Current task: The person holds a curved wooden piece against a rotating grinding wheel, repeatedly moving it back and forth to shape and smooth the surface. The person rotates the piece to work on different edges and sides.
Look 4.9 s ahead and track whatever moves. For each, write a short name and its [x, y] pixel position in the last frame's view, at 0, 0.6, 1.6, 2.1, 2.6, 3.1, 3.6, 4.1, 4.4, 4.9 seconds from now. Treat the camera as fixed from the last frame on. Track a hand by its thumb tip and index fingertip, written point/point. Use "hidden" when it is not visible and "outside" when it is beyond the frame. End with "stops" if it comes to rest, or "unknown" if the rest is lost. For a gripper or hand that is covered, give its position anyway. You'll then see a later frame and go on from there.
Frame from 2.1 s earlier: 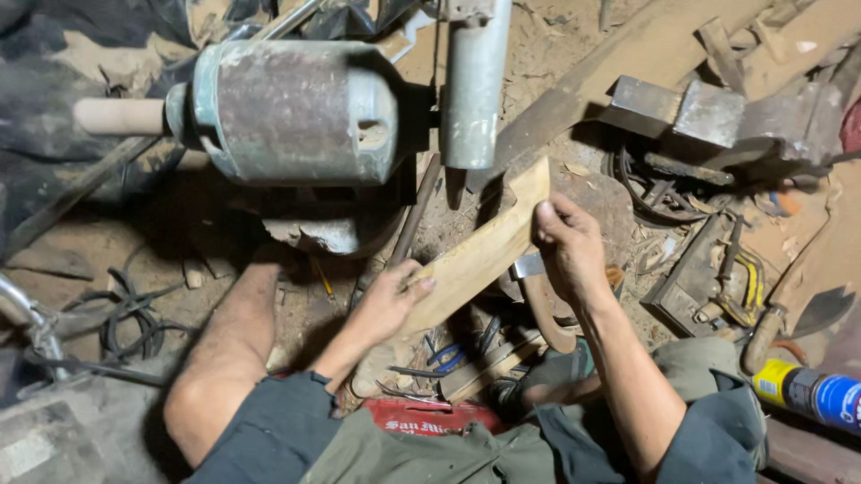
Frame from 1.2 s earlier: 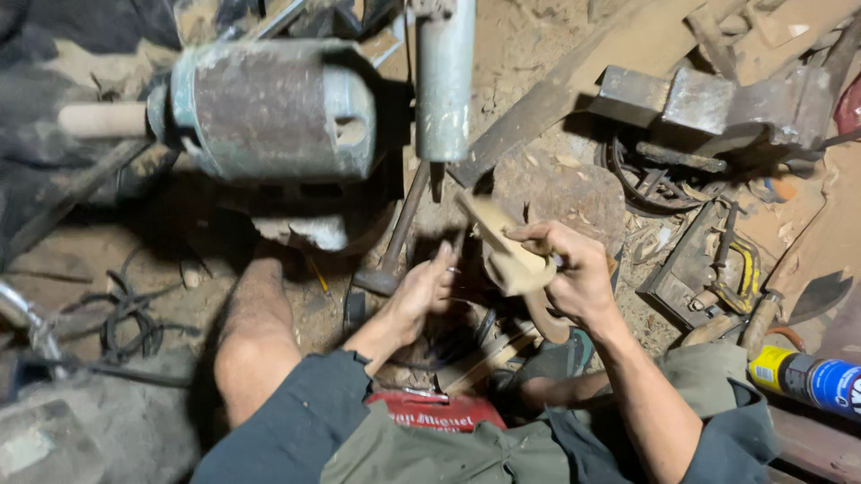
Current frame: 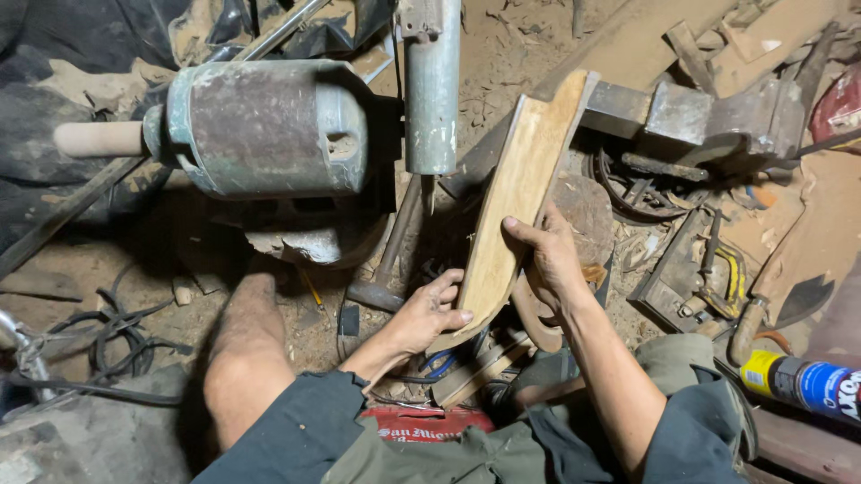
curved wooden knife sheath: [515, 208] [543, 261] [554, 196] [508, 158] [482, 118] [476, 115] [477, 116] [479, 120] [477, 130] [479, 149]
left hand: [471, 316]/[474, 278] [471, 295]/[445, 265] [463, 297]/[470, 282] [476, 297]/[479, 300] [469, 242]/[486, 266] [460, 218]/[474, 246] [460, 220]/[472, 248] [460, 225]/[471, 251] [459, 237]/[469, 264] [453, 264]/[465, 274]
right hand: [508, 223]/[514, 189] [548, 274]/[548, 264] [540, 216]/[539, 195] [492, 203]/[509, 163] [472, 153]/[484, 126] [462, 141]/[471, 98] [463, 143]/[470, 101] [464, 151]/[477, 111] [462, 163]/[483, 123] [461, 181]/[475, 148]

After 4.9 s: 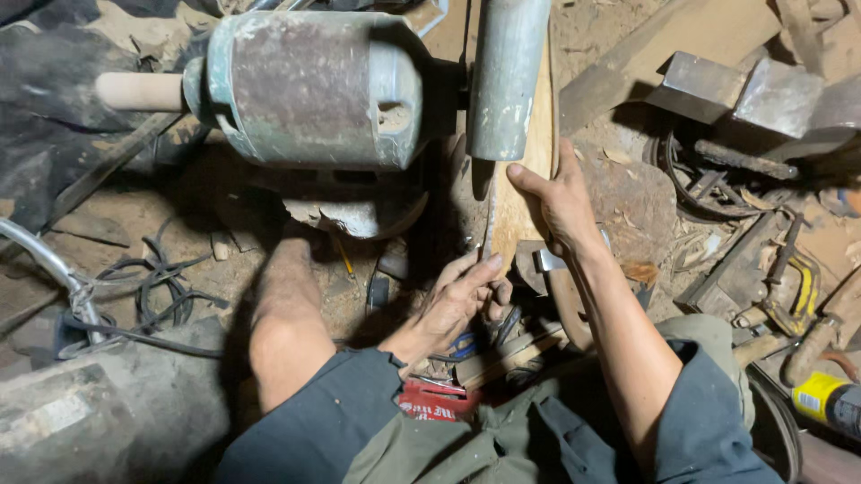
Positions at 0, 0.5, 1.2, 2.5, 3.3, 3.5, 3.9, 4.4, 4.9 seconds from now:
curved wooden knife sheath: [538, 134] [534, 115] [516, 169] [520, 161] [522, 172] [530, 147] [536, 108] [523, 145] [516, 182]
left hand: [493, 261]/[504, 273] [498, 241]/[495, 259] [498, 293]/[496, 307] [495, 260]/[497, 275] [498, 308]/[505, 315] [510, 261]/[519, 277] [508, 217]/[513, 228] [500, 270]/[508, 276] [504, 317]/[513, 322]
right hand: [512, 169]/[531, 130] [512, 128]/[534, 70] [504, 175]/[530, 117] [504, 148]/[534, 97] [512, 192]/[538, 142] [515, 159]/[536, 116] [512, 116]/[532, 60] [500, 165]/[532, 110] [503, 207]/[527, 154]

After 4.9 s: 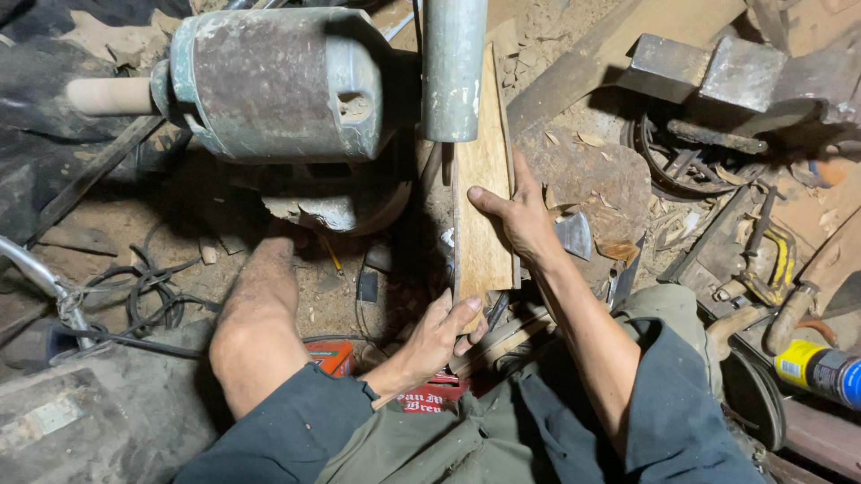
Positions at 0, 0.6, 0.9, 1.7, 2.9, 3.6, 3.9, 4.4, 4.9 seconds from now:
curved wooden knife sheath: [482, 168] [479, 204] [473, 176] [491, 127] [505, 82] [507, 85] stops
left hand: [477, 299]/[488, 305] [480, 336]/[490, 338] [471, 309]/[482, 309] [477, 232]/[482, 231] [476, 187]/[487, 208] [477, 190]/[489, 216] [474, 189]/[485, 211] [474, 190]/[485, 216] [476, 194]/[487, 221]
right hand: [471, 193]/[494, 142] [468, 227]/[490, 172] [464, 200]/[484, 152] [478, 126]/[493, 73] [484, 110]/[503, 51] [485, 109]/[506, 55] [485, 109]/[506, 55] [480, 108]/[504, 58] [478, 117]/[506, 63]

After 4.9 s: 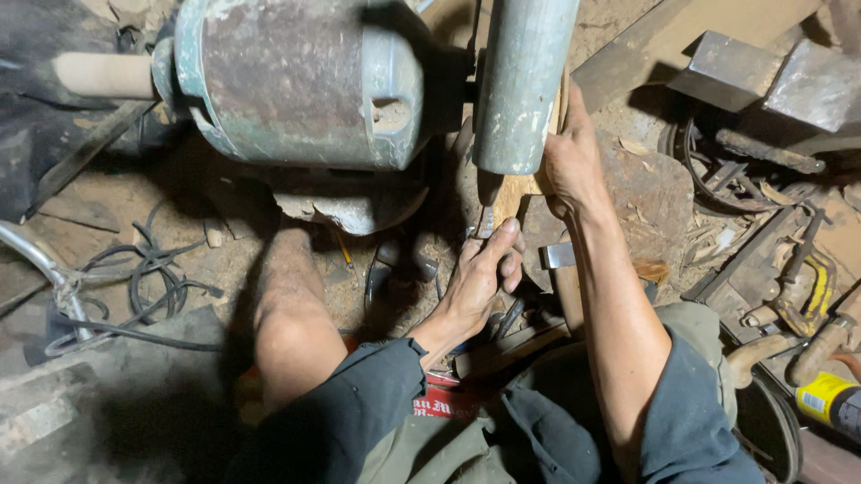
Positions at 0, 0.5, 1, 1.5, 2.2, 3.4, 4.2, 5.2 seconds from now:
curved wooden knife sheath: [558, 100] [560, 97] [557, 98] [558, 98] [554, 108] [534, 359] [494, 298] [480, 305]
left hand: [512, 221]/[521, 250] [514, 219]/[520, 251] [515, 215]/[522, 247] [515, 216]/[519, 248] [513, 230]/[520, 259] [472, 250]/[494, 240] [497, 275]/[476, 244] [477, 282]/[463, 258]
right hand: [522, 126]/[562, 62] [522, 122]/[557, 63] [525, 117]/[550, 58] [524, 118]/[556, 53] [515, 131]/[561, 70] [528, 276]/[538, 250] [548, 216]/[537, 189] [519, 225]/[511, 205]

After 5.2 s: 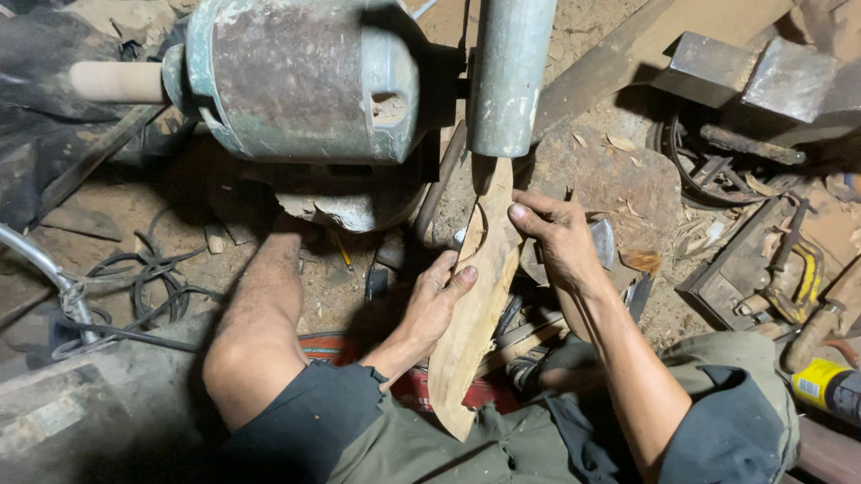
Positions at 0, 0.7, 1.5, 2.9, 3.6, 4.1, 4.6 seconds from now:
curved wooden knife sheath: [479, 293] [486, 296] [494, 272] [544, 177] [501, 169] [492, 181] [487, 192]
left hand: [475, 270]/[460, 251] [478, 281]/[476, 265] [526, 304]/[503, 229] [513, 284]/[483, 241] [513, 256]/[495, 239] [506, 250]/[498, 243] [498, 280]/[489, 267]
right hand: [514, 212]/[505, 195] [534, 241]/[525, 211] [533, 257]/[543, 192] [572, 166]/[568, 122] [515, 144]/[509, 106] [505, 149]/[508, 111] [496, 160]/[505, 128]

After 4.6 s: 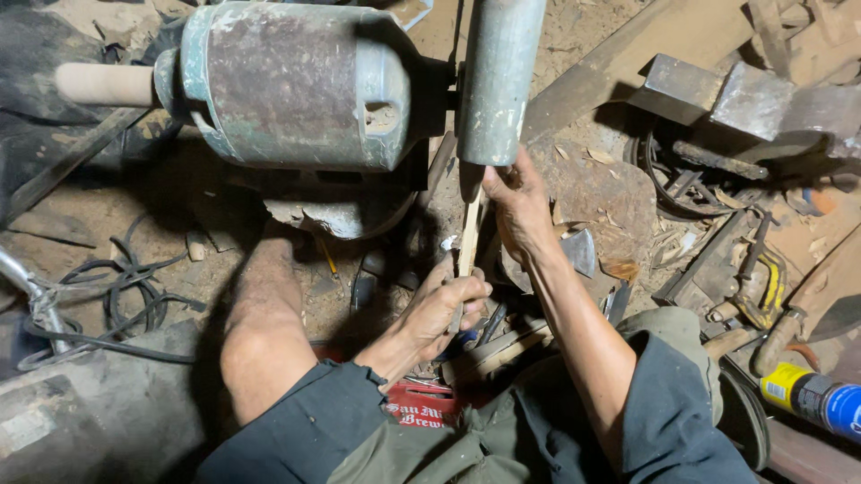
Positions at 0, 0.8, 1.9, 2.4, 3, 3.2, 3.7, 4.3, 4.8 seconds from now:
curved wooden knife sheath: [474, 202] [511, 182] [486, 193] [479, 193] [487, 189] [485, 191] [483, 191] [551, 129] [488, 188]
left hand: [485, 288]/[476, 276] [504, 316]/[474, 262] [497, 239]/[489, 231] [489, 262]/[481, 252] [498, 236]/[483, 227] [503, 229]/[481, 228] [497, 236]/[489, 236] [521, 265]/[499, 227] [501, 230]/[495, 223]
right hand: [482, 171]/[490, 140] [517, 210]/[527, 152] [502, 133]/[498, 116] [484, 162]/[489, 126] [497, 130]/[490, 120] [499, 129]/[492, 120] [495, 128]/[488, 122] [567, 146]/[549, 113] [509, 125]/[510, 87]

